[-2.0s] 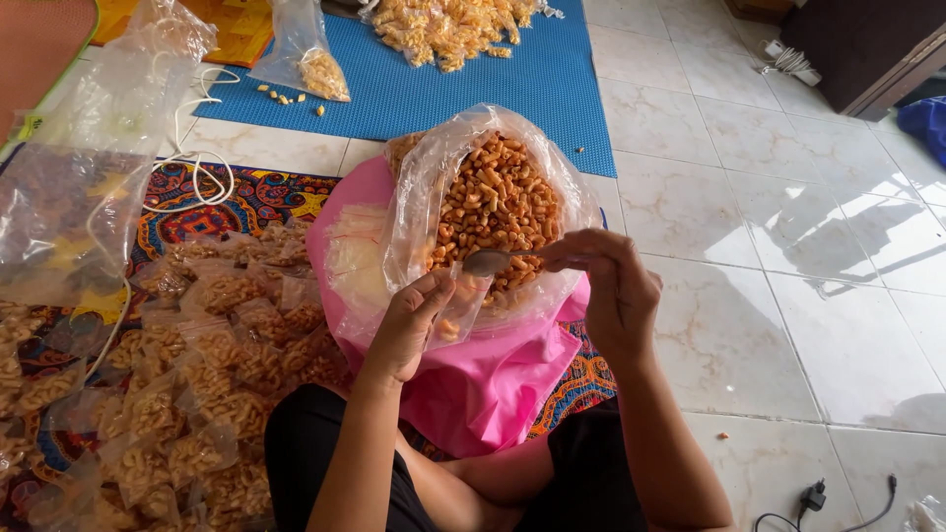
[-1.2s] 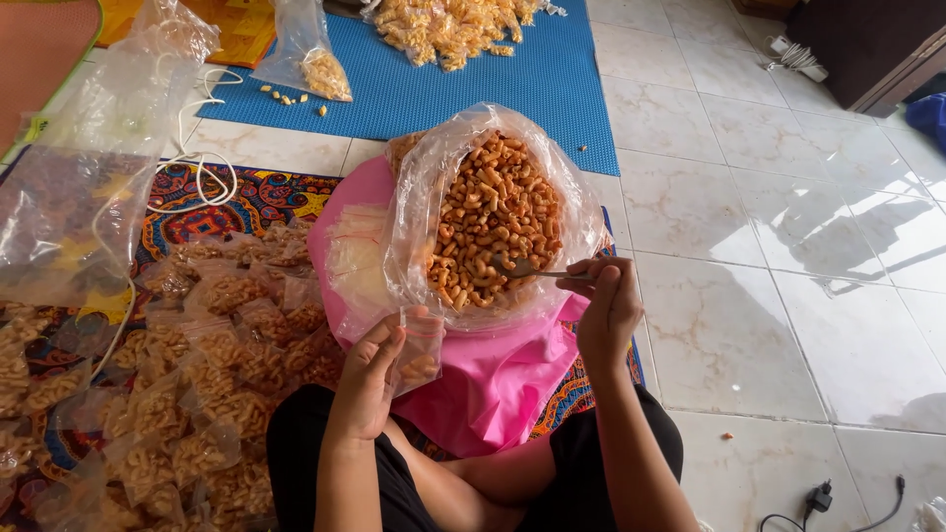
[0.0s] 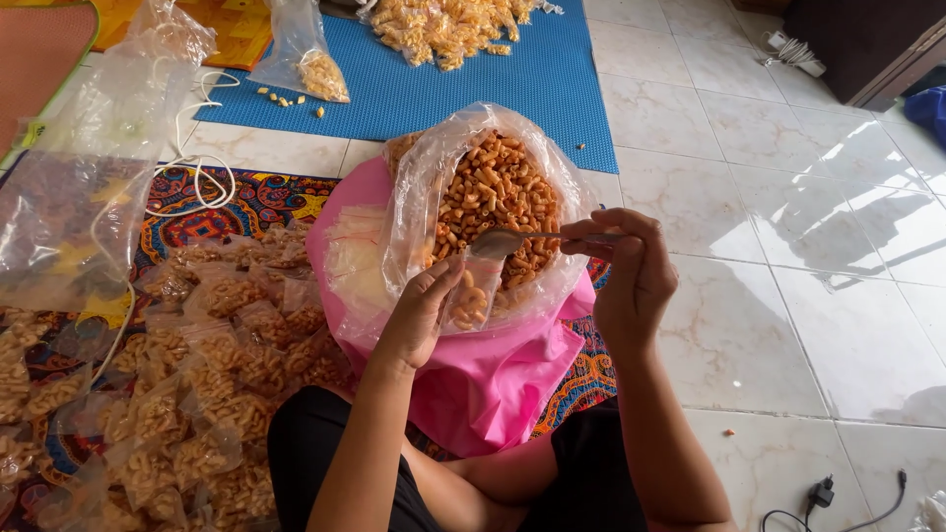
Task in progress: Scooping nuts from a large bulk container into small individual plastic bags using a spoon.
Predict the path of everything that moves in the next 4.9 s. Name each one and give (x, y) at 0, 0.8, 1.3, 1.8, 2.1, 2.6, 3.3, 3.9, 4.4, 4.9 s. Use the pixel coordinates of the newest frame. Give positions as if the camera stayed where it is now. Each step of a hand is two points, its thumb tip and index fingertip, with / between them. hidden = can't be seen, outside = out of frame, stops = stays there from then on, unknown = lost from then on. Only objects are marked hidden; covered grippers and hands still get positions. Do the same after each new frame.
metal spoon: (541, 235) (529, 284) (528, 276) (556, 242) (520, 256) (532, 255) (527, 276) (489, 248) (545, 243) (526, 277)
small clear zip bag: (470, 296) (411, 306) (418, 307) (465, 302) (470, 301) (468, 306) (401, 352) (419, 348) (454, 300) (471, 308)
left hand: (457, 268)/(471, 270) (387, 294)/(404, 270) (397, 292)/(411, 275) (452, 278)/(467, 279) (451, 270)/(470, 280) (448, 278)/(463, 287) (371, 336)/(400, 308) (399, 329)/(430, 309) (431, 281)/(450, 285) (453, 279)/(455, 314)
right hand: (640, 232)/(598, 214) (609, 256)/(581, 268) (610, 265)/(581, 268) (654, 207)/(614, 207) (575, 214)/(543, 214) (626, 225)/(577, 222) (590, 272)/(573, 275) (537, 253)/(524, 255) (653, 244)/(618, 245) (592, 274)/(558, 272)

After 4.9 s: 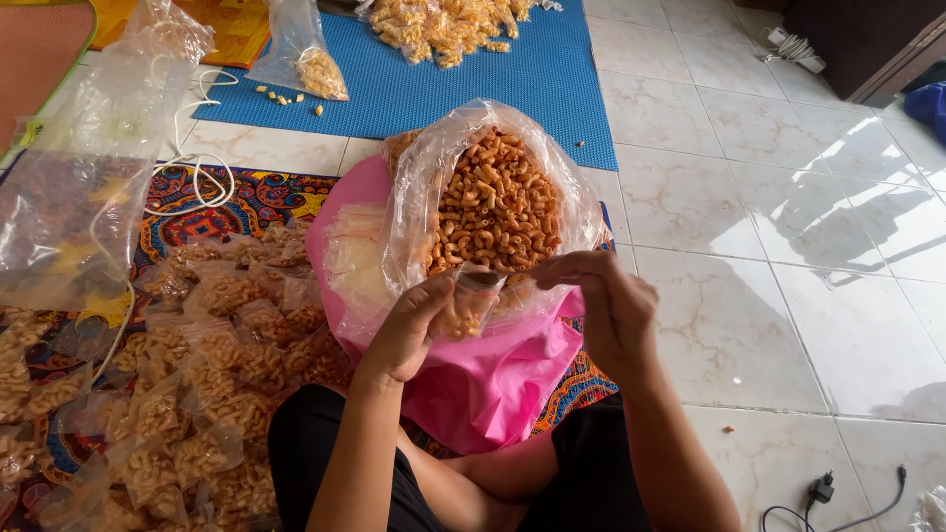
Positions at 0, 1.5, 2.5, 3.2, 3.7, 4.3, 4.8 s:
metal spoon: (523, 273) (517, 281) (524, 242) (536, 252) (557, 271) (501, 267) (536, 271)
small clear zip bag: (469, 304) (424, 344) (466, 300) (462, 308) (429, 333) (426, 359) (441, 332)
left hand: (451, 276)/(453, 311) (404, 331)/(429, 309) (444, 267)/(459, 282) (450, 283)/(467, 290) (408, 312)/(434, 314) (408, 341)/(438, 321) (426, 303)/(452, 316)
right hand: (590, 270)/(556, 268) (582, 277)/(564, 281) (605, 210)/(565, 214) (637, 234)/(593, 231) (653, 246)/(613, 251) (560, 272)/(546, 278) (633, 266)/(598, 264)

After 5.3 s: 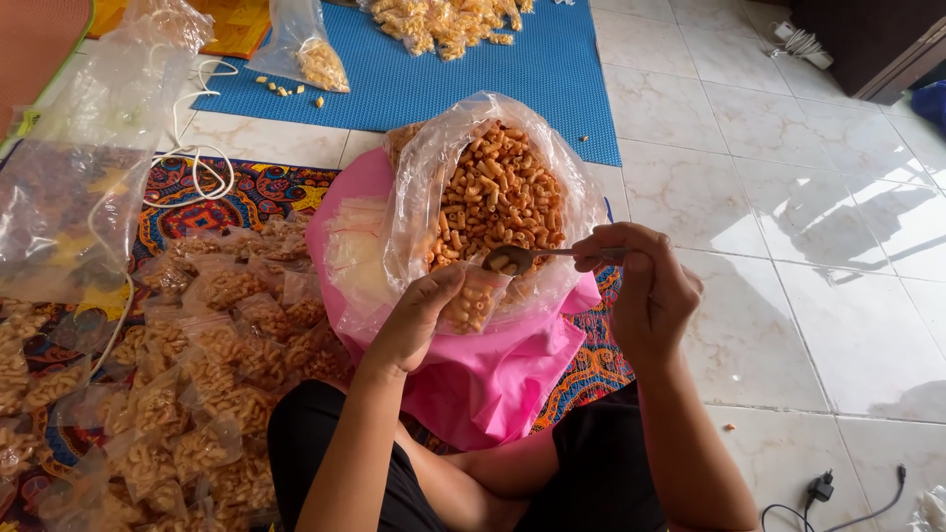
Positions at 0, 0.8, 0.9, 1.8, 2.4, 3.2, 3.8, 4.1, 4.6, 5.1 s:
metal spoon: (553, 253) (540, 248) (536, 256) (565, 283) (514, 264) (534, 271) (544, 235) (551, 216) (540, 250) (543, 257)
small clear zip bag: (471, 300) (476, 308) (476, 306) (435, 348) (439, 365) (473, 312) (471, 293) (479, 288) (476, 288) (480, 298)
left hand: (467, 264)/(489, 283) (458, 273)/(485, 294) (460, 274)/(479, 299) (418, 323)/(448, 341) (419, 343)/(452, 329) (455, 279)/(476, 298) (458, 263)/(473, 277) (478, 281)/(471, 279) (486, 277)/(478, 276) (481, 290)/(471, 290)
right hand: (639, 246)/(599, 233) (641, 242)/(599, 239) (637, 253)/(591, 247) (660, 259)/(629, 271) (581, 259)/(563, 262) (629, 272)/(585, 261) (654, 230)/(613, 227) (676, 244)/(631, 228) (657, 291)/(610, 274) (677, 291)/(622, 277)

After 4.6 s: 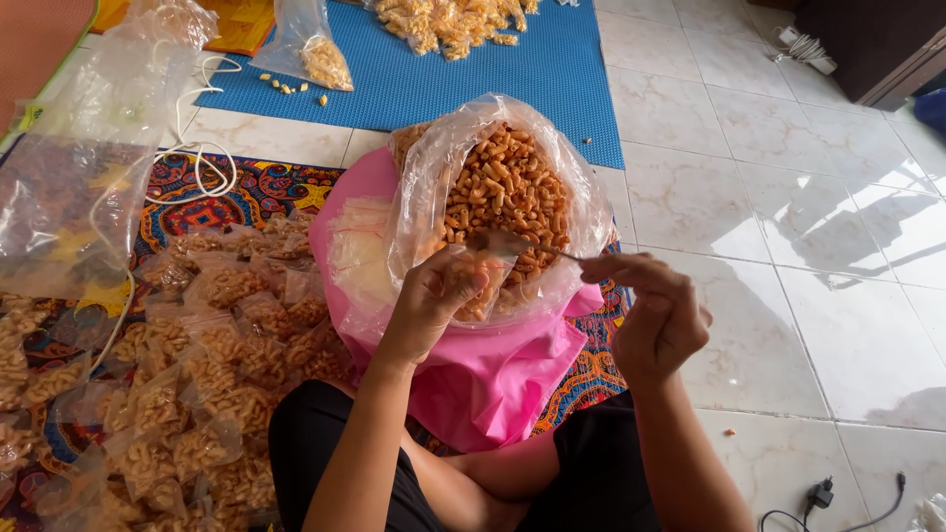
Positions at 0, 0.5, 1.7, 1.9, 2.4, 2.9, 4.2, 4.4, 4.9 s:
metal spoon: (550, 251) (553, 258) (553, 369) (550, 367) (547, 361) (550, 392) (565, 446) stops
small clear zip bag: (482, 288) (485, 298) (486, 319) (484, 319) (486, 321) (467, 386) hidden hidden hidden
left hand: (493, 277)/(485, 276) (487, 289)/(476, 289) (494, 302)/(497, 276) (509, 312)/(505, 293) (511, 314)/(507, 305) (450, 364)/(474, 361) (367, 265)/(353, 238) (366, 250)/(356, 247) (358, 235)/(344, 239)
right hand: (669, 294)/(620, 276) (688, 294)/(631, 280) (513, 302)/(511, 297) (512, 303)/(510, 308) (514, 312)/(513, 320) (504, 371)/(502, 365) (554, 383)/(537, 389) (552, 383)/(536, 388) (540, 377)/(525, 382)

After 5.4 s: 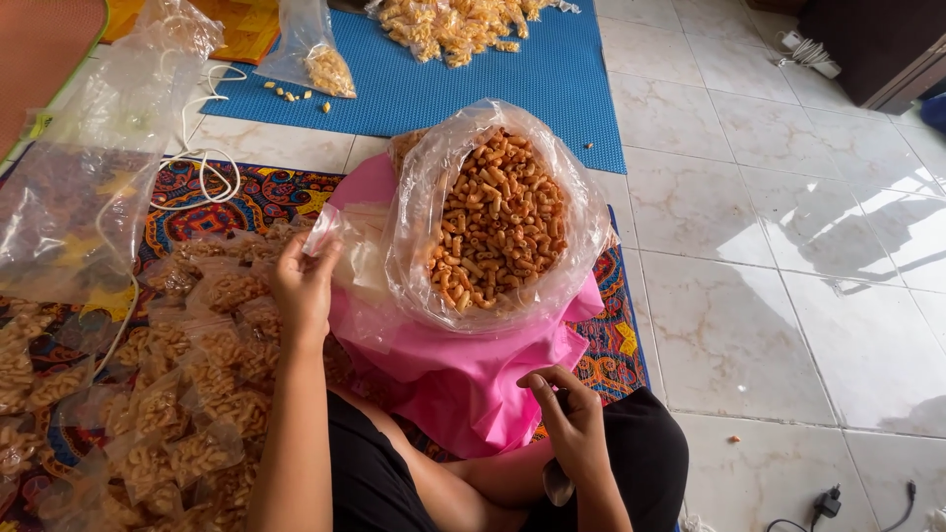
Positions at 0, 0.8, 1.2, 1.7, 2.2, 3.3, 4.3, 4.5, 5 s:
metal spoon: (560, 451) hidden hidden hidden hidden (536, 255) (532, 236) (528, 247) (532, 283)
small clear zip bag: (324, 232) (459, 416) (464, 420) (464, 434) (463, 438) (435, 369) (462, 288) (464, 288) (438, 281)
left hand: (339, 247)/(330, 233) (476, 424)/(473, 410) (487, 426)/(474, 414) (485, 434)/(490, 400) (485, 430)/(496, 403) (420, 374)/(445, 346) (454, 266)/(466, 245) (452, 270)/(469, 243) (412, 265)/(430, 238)
right hand: (532, 384)/(520, 388) (491, 404)/(484, 403) (501, 414)/(483, 406) (493, 428)/(476, 413) (489, 452)/(484, 423) (584, 266)/(566, 268) (639, 245)/(601, 241) (629, 250)/(589, 248) (609, 260)/(581, 276)

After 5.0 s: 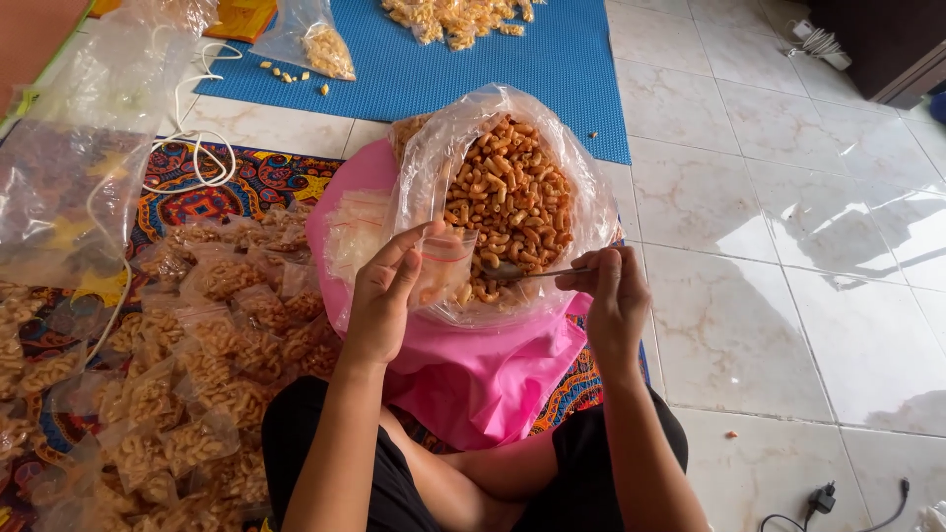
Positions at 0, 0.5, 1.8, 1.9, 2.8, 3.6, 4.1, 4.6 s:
metal spoon: (538, 273) (514, 254) (539, 246) (540, 243) (508, 253) (519, 236) (557, 211) (555, 164)
small clear zip bag: (442, 269) (422, 267) (464, 283) (463, 281) (418, 274) (423, 276) (461, 273) (473, 228)
left hand: (415, 252)/(435, 224) (389, 243)/(412, 217) (452, 262)/(469, 274) (455, 259)/(472, 239) (380, 251)/(397, 223) (395, 252)/(411, 228) (441, 232)/(460, 233) (453, 191)/(465, 187)
right hand: (618, 252)/(588, 267) (576, 256)/(550, 263) (634, 222)/(593, 234) (652, 231)/(605, 236) (590, 239)/(563, 246) (603, 231)/(576, 236) (668, 188)/(629, 185) (666, 154)/(622, 154)

